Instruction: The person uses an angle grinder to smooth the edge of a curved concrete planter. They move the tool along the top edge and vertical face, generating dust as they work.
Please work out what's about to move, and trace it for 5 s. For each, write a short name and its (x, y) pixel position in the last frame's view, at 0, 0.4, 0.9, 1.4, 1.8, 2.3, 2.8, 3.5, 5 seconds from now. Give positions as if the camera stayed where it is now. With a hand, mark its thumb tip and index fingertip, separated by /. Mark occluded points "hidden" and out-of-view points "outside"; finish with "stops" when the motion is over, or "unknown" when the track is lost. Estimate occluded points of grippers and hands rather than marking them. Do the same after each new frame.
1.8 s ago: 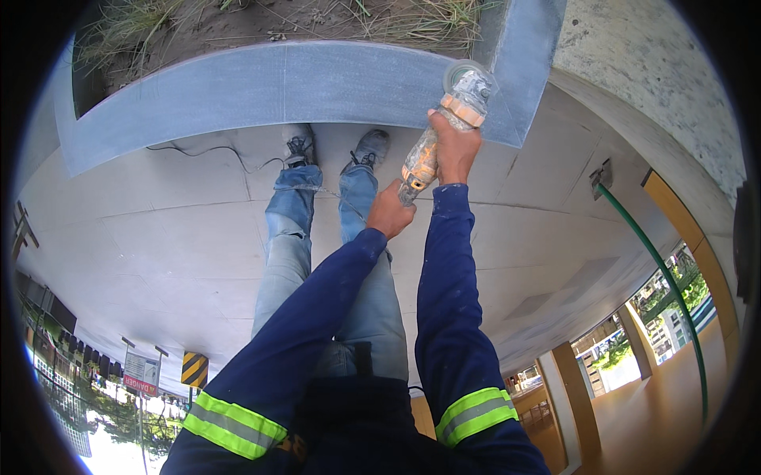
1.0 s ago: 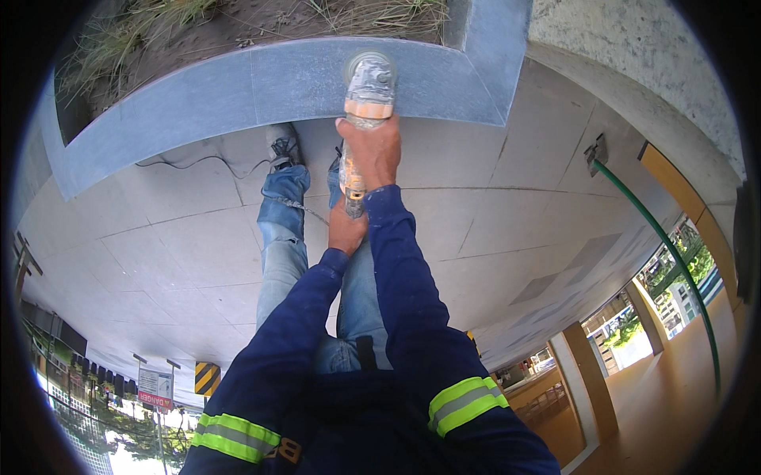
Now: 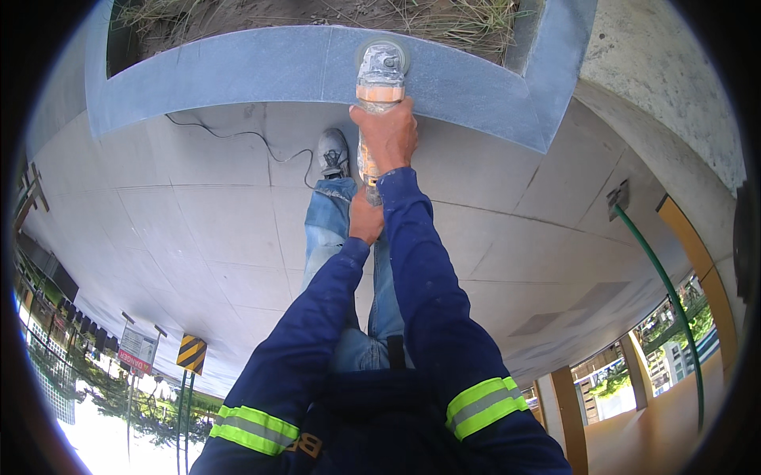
dusty orange angle grinder: (378, 109) (398, 141) (387, 138) (392, 124) (400, 115) (399, 156) (361, 144) (430, 162) (425, 168)
left hand: (396, 199)/(386, 186) (392, 219)/(388, 205) (386, 218)/(381, 201) (389, 209)/(384, 194) (394, 202)/(387, 187) (388, 231)/(385, 217) (380, 221)/(372, 208) (402, 232)/(396, 214) (392, 239)/(388, 219)
right hand: (356, 112)/(394, 108) (371, 134)/(402, 129) (360, 133)/(393, 128) (364, 120)/(398, 113) (367, 111)/(401, 102) (371, 153)/(398, 147) (339, 147)/(376, 140) (410, 152)/(432, 150) (402, 159)/(423, 153)

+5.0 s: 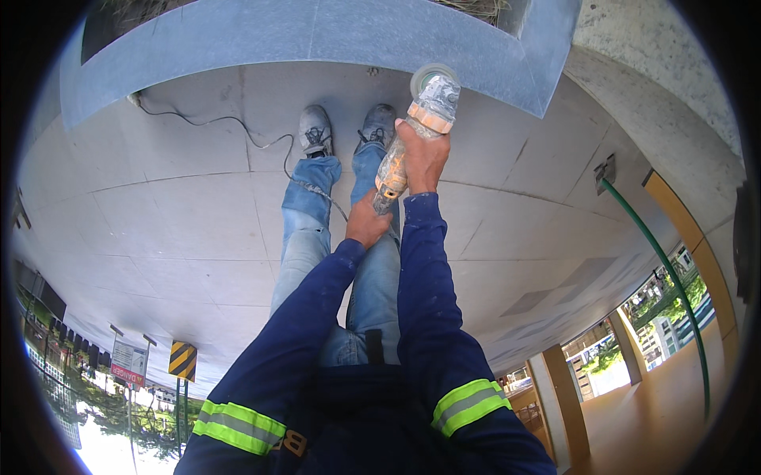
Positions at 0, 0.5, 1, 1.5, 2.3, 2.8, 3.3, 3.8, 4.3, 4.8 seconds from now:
dusty orange angle grinder: (420, 133) (354, 123) (376, 122) (387, 126) (388, 127) (350, 126) (354, 128) (387, 131) (326, 120) (370, 122)
left hand: (386, 213)/(381, 192) (361, 208)/(355, 194) (370, 207)/(364, 190) (369, 209)/(363, 190) (369, 208)/(361, 190) (351, 210)/(346, 193) (352, 211)/(347, 193) (368, 211)/(361, 194) (341, 204)/(335, 192) (358, 206)/(352, 189)
right hand: (397, 122)/(418, 117) (332, 122)/(367, 118) (353, 117)/(381, 113) (361, 116)/(383, 110) (362, 117)/(383, 110) (323, 123)/(355, 116) (326, 124)/(357, 117) (361, 121)/(388, 118) (302, 123)/(339, 117) (340, 117)/(374, 113)

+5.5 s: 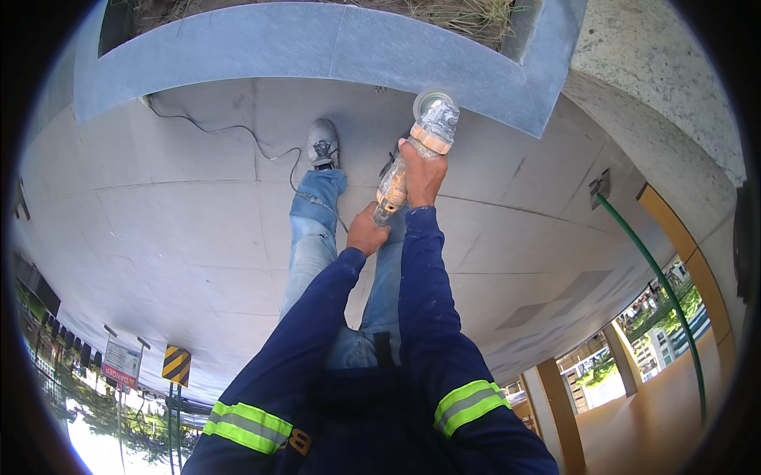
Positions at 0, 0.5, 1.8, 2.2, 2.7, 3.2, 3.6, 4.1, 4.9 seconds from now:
dusty orange angle grinder: (420, 152) (398, 145) (443, 151) (460, 155) (446, 151) (488, 164) (469, 159) stops
left hand: (386, 225)/(380, 207) (388, 222)/(384, 211) (426, 224)/(420, 208) (435, 224)/(431, 210) (435, 222)/(425, 208) (455, 226)/(452, 210) (448, 227)/(445, 214) (464, 226)/(456, 214) (465, 226)/(456, 214)
right hand: (401, 141)/(418, 136) (384, 143)/(409, 142) (435, 147)/(452, 147) (458, 150)/(471, 152) (443, 150)/(459, 151) (489, 158)/(497, 161) (472, 158)/(483, 159) stops

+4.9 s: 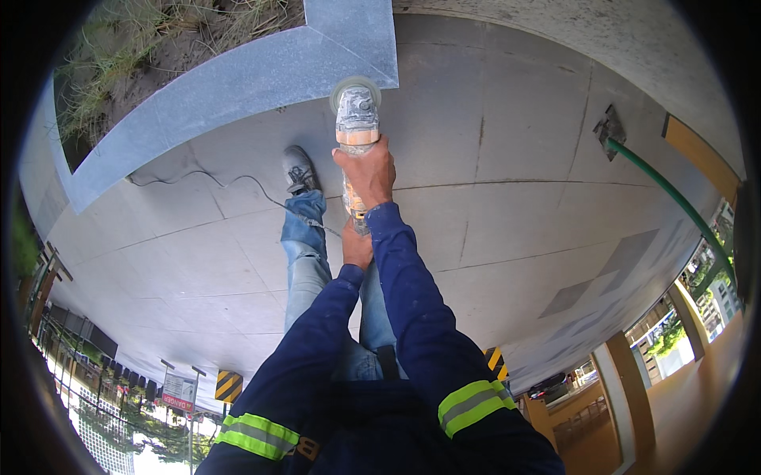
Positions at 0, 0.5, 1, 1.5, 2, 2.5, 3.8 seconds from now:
dusty orange angle grinder: (357, 146) (367, 146) (387, 144) (332, 149) (281, 157) (248, 165) (351, 147)
left hand: (381, 224)/(372, 211) (387, 222)/(377, 210) (388, 225)/(382, 209) (354, 228)/(349, 214) (320, 225)/(314, 215) (297, 226)/(291, 217) (370, 225)/(366, 212)
right hand: (339, 151)/(370, 141) (344, 149)/(375, 140) (362, 145)/(388, 137) (303, 156)/(332, 143) (249, 172)/(277, 154) (222, 181)/(249, 160) (324, 152)/(356, 141)

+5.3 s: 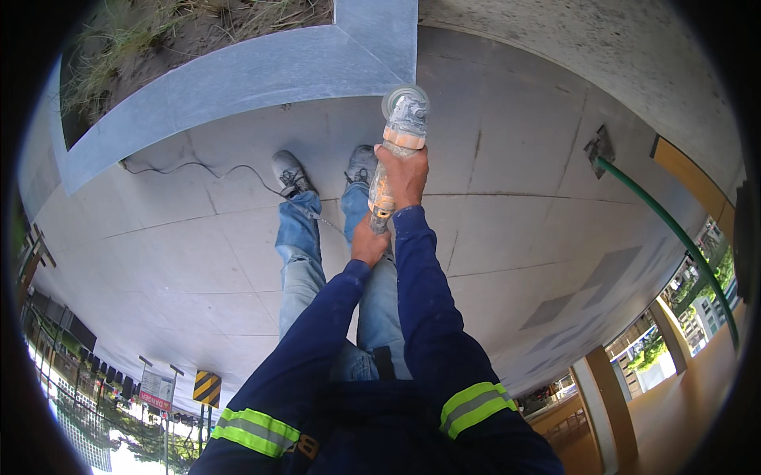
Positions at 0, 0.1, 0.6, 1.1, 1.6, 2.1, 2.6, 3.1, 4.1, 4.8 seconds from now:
dusty orange angle grinder: (398, 151) (378, 152) (394, 153) (389, 152) (389, 151) (379, 155) (369, 156) (356, 157) (339, 158) (300, 153)
left hand: (388, 229)/(382, 212) (378, 229)/(372, 214) (382, 230)/(378, 212) (377, 230)/(373, 212) (377, 230)/(374, 213) (372, 233)/(367, 213) (365, 234)/(361, 215) (357, 234)/(356, 217) (341, 234)/(338, 217) (321, 228)/(315, 215)
right hand: (377, 147)/(402, 144) (357, 151)/(385, 146) (373, 148)/(398, 146) (365, 149)/(392, 145) (366, 148)/(393, 144) (358, 151)/(386, 147) (349, 153)/(376, 148) (335, 155)/(363, 149) (314, 156)/(343, 149) (271, 160)/(303, 147)

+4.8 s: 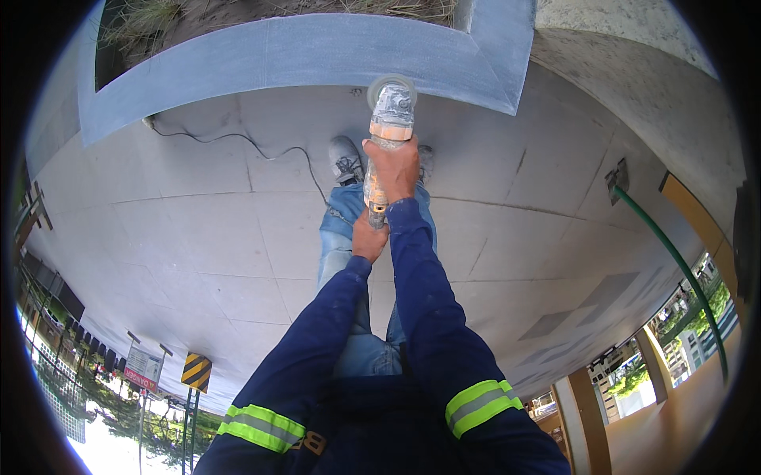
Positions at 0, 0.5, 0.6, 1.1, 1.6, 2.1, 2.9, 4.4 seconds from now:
dusty orange angle grinder: (388, 142) (381, 147) (407, 152) (517, 160) (542, 153) (519, 134) (257, 189) (439, 122)
thin dark power cord: (262, 153) (262, 153) (262, 153) (262, 153) (293, 184) (297, 217) (386, 241) (360, 219)
left hand: (390, 220)/(384, 206) (398, 229)/(382, 205) (402, 247)/(385, 212) (378, 223)/(360, 180) (378, 204)/(357, 208) (356, 235)/(342, 250) (319, 336)/(321, 341) (398, 255)/(381, 251)
right hand: (367, 142)/(397, 138) (358, 147)/(389, 136) (385, 150)/(413, 137) (494, 167)/(510, 145) (531, 149)/(536, 129) (500, 139)/(507, 110) (237, 211)/(243, 171) (429, 145)/(441, 104)

